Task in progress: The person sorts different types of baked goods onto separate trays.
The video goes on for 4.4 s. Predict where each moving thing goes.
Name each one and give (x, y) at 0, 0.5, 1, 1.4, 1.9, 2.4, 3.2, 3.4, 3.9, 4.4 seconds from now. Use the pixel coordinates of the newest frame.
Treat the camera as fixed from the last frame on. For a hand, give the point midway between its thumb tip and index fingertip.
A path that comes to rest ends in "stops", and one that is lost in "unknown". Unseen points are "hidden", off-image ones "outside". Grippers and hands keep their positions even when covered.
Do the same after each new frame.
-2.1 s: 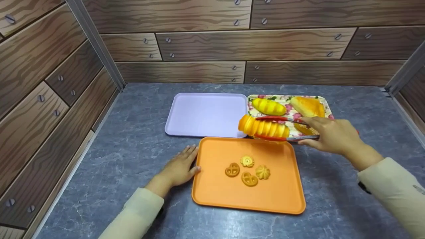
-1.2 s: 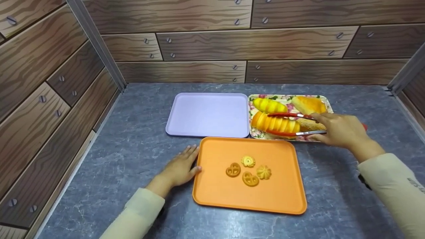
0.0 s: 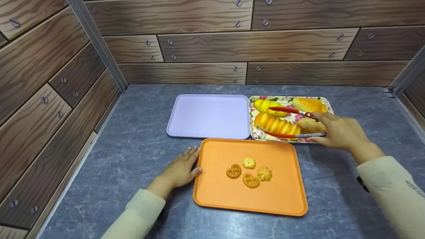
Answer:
red-tipped metal tongs: (299, 125) (297, 127) (292, 143) (295, 161) (295, 169) (295, 170) (290, 159) (285, 151) (269, 132) (259, 119)
golden flower-shaped cookie: (264, 174) (264, 174) (264, 174) (264, 174) (264, 174) (264, 174) (257, 160) (252, 152) (241, 127) (236, 113)
right hand: (314, 130) (311, 133) (307, 147) (310, 162) (310, 170) (311, 171) (306, 162) (300, 155) (285, 139) (273, 127)

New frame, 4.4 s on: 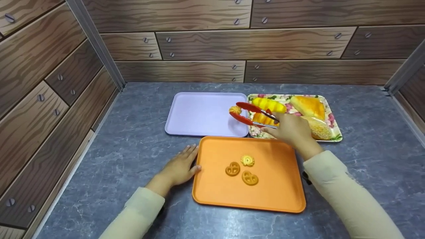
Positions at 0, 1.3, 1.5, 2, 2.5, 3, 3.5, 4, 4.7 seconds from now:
red-tipped metal tongs: (258, 117) (247, 117) (247, 117) (248, 114) (251, 107) (261, 119) (267, 134) (273, 150) (274, 158)
right hand: (272, 125) (259, 131) (259, 132) (259, 128) (264, 116) (276, 126) (282, 140) (287, 154) (288, 163)

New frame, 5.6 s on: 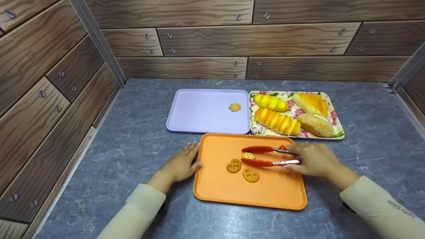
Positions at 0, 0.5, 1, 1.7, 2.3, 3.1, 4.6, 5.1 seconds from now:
red-tipped metal tongs: (274, 156) (274, 157) (275, 158) (276, 159) (276, 158) (278, 158) (261, 137) (256, 125)
round yellow swirl cookie: (248, 156) (249, 157) (251, 158) (252, 157) (252, 157) (253, 158) (238, 136) (239, 121)
right hand: (288, 160) (288, 161) (289, 162) (290, 162) (290, 162) (292, 161) (275, 143) (270, 133)

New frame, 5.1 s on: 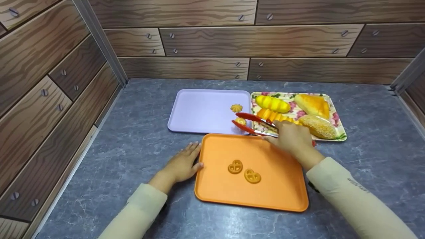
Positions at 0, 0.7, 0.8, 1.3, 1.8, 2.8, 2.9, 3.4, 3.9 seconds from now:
red-tipped metal tongs: (258, 126) (256, 127) (256, 127) (259, 124) (261, 139) (261, 159) (261, 159) (260, 158) (257, 154)
right hand: (272, 134) (269, 138) (270, 137) (274, 132) (275, 144) (276, 158) (275, 159) (274, 159) (272, 155)

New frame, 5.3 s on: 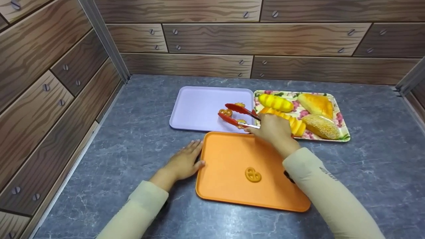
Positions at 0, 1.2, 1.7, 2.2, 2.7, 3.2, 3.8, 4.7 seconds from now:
red-tipped metal tongs: (244, 118) (244, 112) (246, 109) (248, 123) (256, 141) (268, 160) (280, 172) (285, 175)
right hand: (257, 130) (255, 124) (258, 119) (262, 131) (270, 147) (283, 163) (295, 173) (301, 177)

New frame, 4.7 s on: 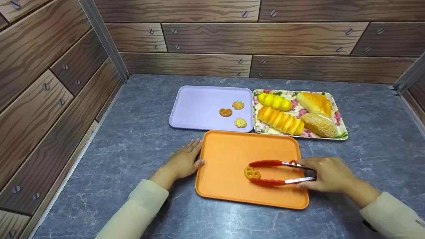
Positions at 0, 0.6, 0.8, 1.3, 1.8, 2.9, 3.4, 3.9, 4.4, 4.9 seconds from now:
red-tipped metal tongs: (284, 173) (273, 152) (265, 142) (250, 128) (248, 127) (248, 123) (256, 109) (271, 108) (292, 114) (311, 125)
light brown pretzel cookie: (252, 174) (241, 149) (235, 137) (224, 121) stops
right hand: (299, 175) (288, 158) (280, 149) (264, 135) (260, 137) (262, 135) (269, 122) (283, 120) (304, 126) (322, 137)

